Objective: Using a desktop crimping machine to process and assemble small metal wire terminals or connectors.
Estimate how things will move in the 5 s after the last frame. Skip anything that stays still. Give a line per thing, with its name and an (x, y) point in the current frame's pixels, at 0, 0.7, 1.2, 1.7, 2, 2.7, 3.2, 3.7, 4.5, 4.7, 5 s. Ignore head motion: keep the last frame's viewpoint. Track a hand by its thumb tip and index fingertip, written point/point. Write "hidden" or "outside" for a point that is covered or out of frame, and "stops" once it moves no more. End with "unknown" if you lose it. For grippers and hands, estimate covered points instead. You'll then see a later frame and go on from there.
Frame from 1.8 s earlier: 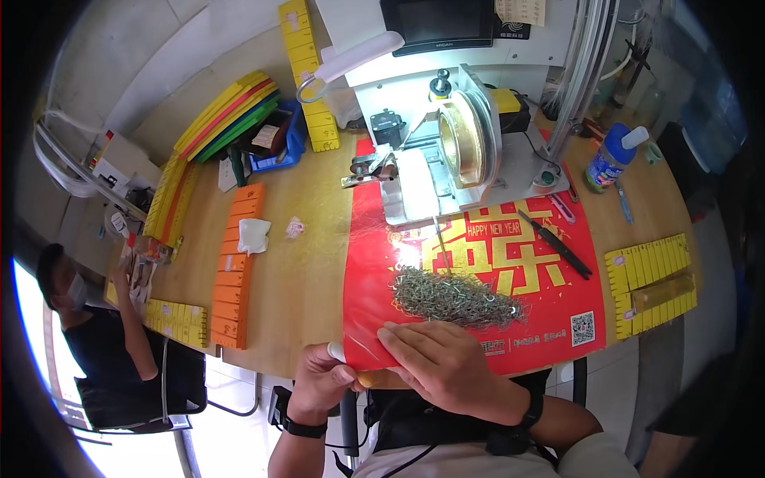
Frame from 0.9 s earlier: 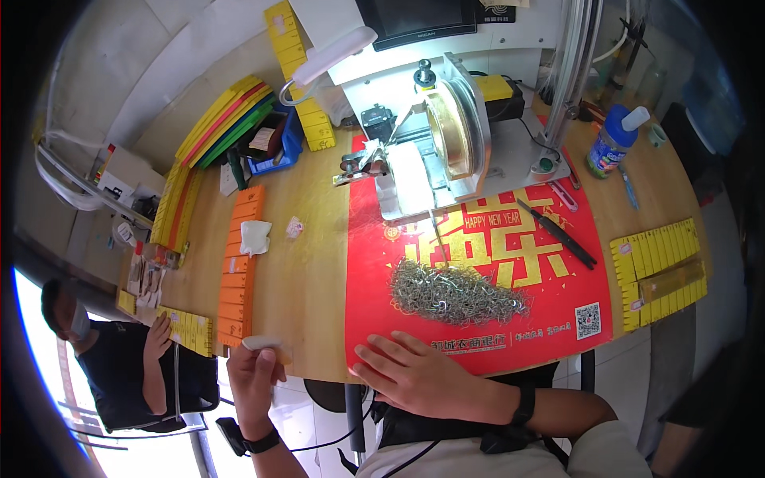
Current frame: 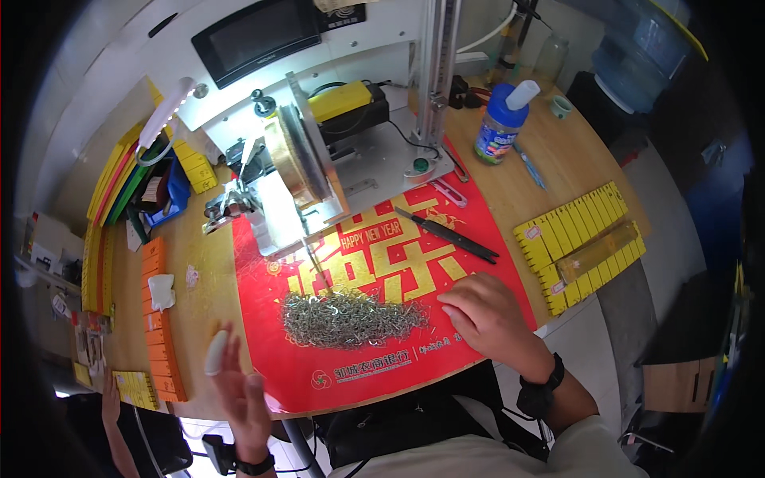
left hand: (252, 373)/(219, 332) (239, 207)/(229, 181) (227, 198)/(227, 194) (212, 259)/(209, 251) (172, 260)/(173, 250) (147, 274)/(171, 251) (126, 333)/(163, 279) (140, 329)/(179, 286) (142, 333)/(180, 292) (146, 339)/(178, 299) (147, 345)/(174, 306)
right hand: (448, 310)/(447, 298) (441, 303)/(450, 297) (446, 300)/(452, 289) (444, 301)/(446, 290) (444, 300)/(446, 291) (440, 302)/(446, 293) (196, 298)/(199, 287) (195, 298)/(192, 289) (205, 300)/(197, 293) (200, 268)/(205, 265) (197, 276)/(216, 274)

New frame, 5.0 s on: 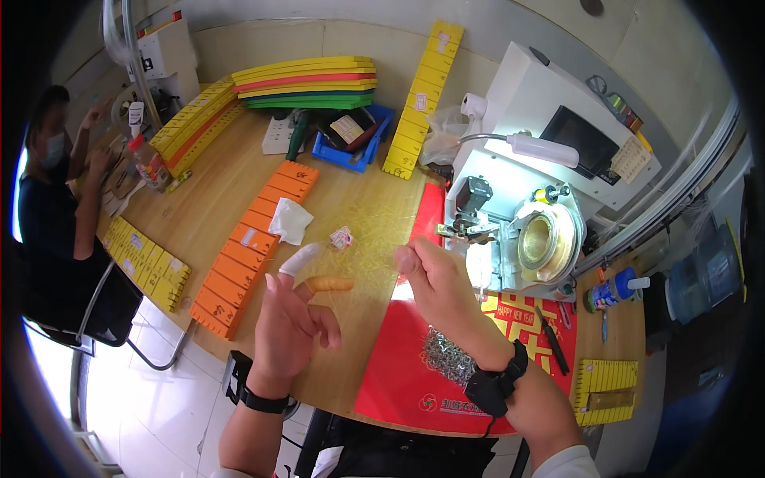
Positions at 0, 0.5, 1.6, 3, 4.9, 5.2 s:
white tissue: (289, 221) (289, 221) (261, 196) stops
left hand: (263, 266)/(314, 249) (224, 254)/(203, 217) (275, 222)/(265, 190) (425, 322)/(435, 313) (497, 343)/(511, 337) (471, 224)/(474, 220)
right hand: (400, 254)/(408, 263) (396, 240)/(406, 240) (396, 237)/(382, 244) (539, 396)/(546, 384) (527, 405)/(529, 389) (539, 398)/(539, 384)

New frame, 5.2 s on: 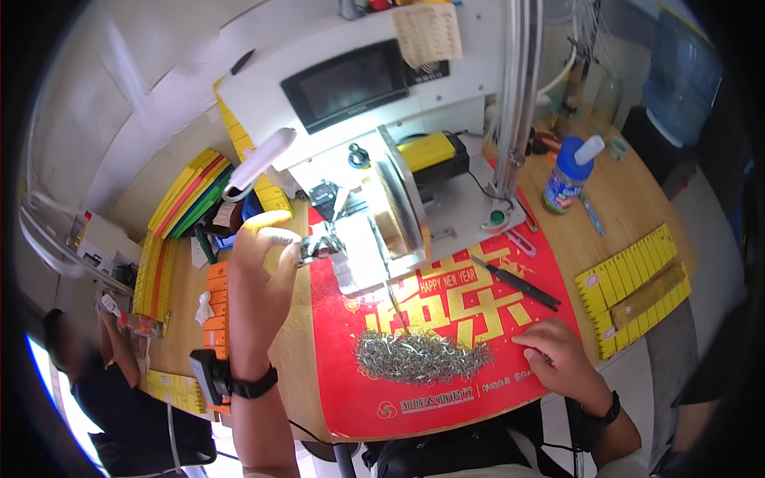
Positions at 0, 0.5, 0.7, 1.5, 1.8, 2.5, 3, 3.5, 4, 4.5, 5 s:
left hand: (294, 250)/(292, 246) (311, 237)/(308, 230) (312, 236)/(308, 225) (310, 235)/(308, 218) (315, 239)/(313, 222) (306, 281)/(294, 268) (323, 288)/(316, 285) (301, 283)/(293, 284) (334, 273)/(337, 277) (270, 256)/(280, 264) (270, 263)/(264, 255)
right hand: (529, 353)/(518, 339) (349, 257)/(344, 259) (337, 228)/(334, 231) (347, 250)/(351, 252) (344, 232)/(345, 238) (336, 237)/(344, 237) (359, 282)/(362, 289) (403, 353)/(411, 343) (406, 344)/(418, 337) (411, 339)/(418, 334) (403, 343)/(403, 335)

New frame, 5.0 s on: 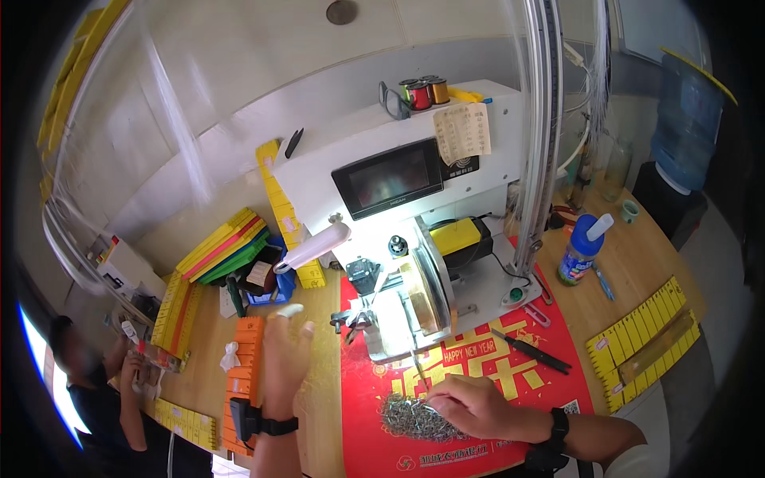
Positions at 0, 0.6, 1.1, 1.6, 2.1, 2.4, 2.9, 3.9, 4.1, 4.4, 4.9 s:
left hand: (309, 325)/(304, 316) (366, 304)/(376, 288) (362, 291)/(372, 282) (371, 303)/(382, 291) (359, 301)/(366, 293) (364, 371)/(367, 368) (367, 299)/(370, 288) (362, 350)/(363, 349) stops
right hand: (430, 403)/(430, 397) (380, 313)/(374, 314) (376, 311)/(373, 312) (375, 313)/(371, 311) (383, 305)/(379, 303) (382, 329)/(376, 335) (376, 298)/(372, 299) (430, 379)/(412, 367) (422, 372)/(403, 358) (421, 361)/(405, 343) (424, 361)/(412, 347)

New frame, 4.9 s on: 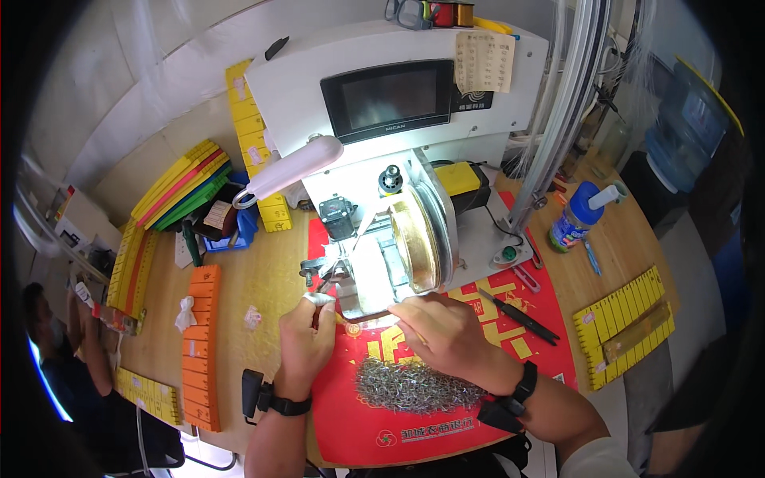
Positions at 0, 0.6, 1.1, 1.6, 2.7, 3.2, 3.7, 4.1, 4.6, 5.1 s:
right hand: (406, 323)/(394, 306) (412, 338)/(394, 325) outside outside (536, 278)/(531, 286) stops

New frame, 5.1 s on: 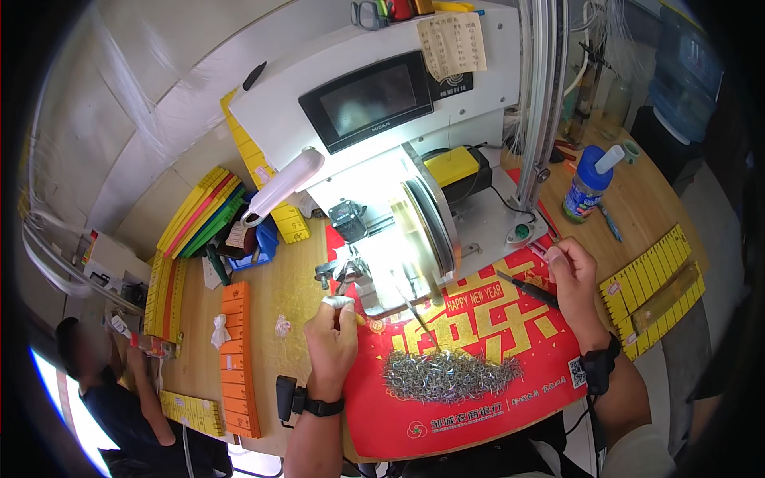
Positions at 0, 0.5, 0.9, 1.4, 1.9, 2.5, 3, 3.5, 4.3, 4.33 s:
black utility knife: (538, 293) (538, 293) (543, 296) (561, 284) (534, 271) (399, 268) (358, 252) (448, 320) (388, 314) (388, 315)
left hand: (350, 305)/(352, 305) (355, 311)/(356, 309) (363, 311)/(362, 308) (385, 323)/(384, 314) (387, 331)/(387, 320) (388, 329)/(386, 314) (390, 327)/(388, 311) (339, 306)/(337, 294) (324, 266)/(325, 263) (323, 265)/(323, 263)
right hand: (550, 252)/(549, 261) (558, 301)/(559, 294) (574, 316)/(574, 302) (600, 289)/(600, 276) (542, 273)/(547, 258) (397, 282)/(388, 253) (358, 269)/(356, 244) (431, 335)/(436, 318) (398, 356)/(381, 337) (397, 355)/(380, 336)

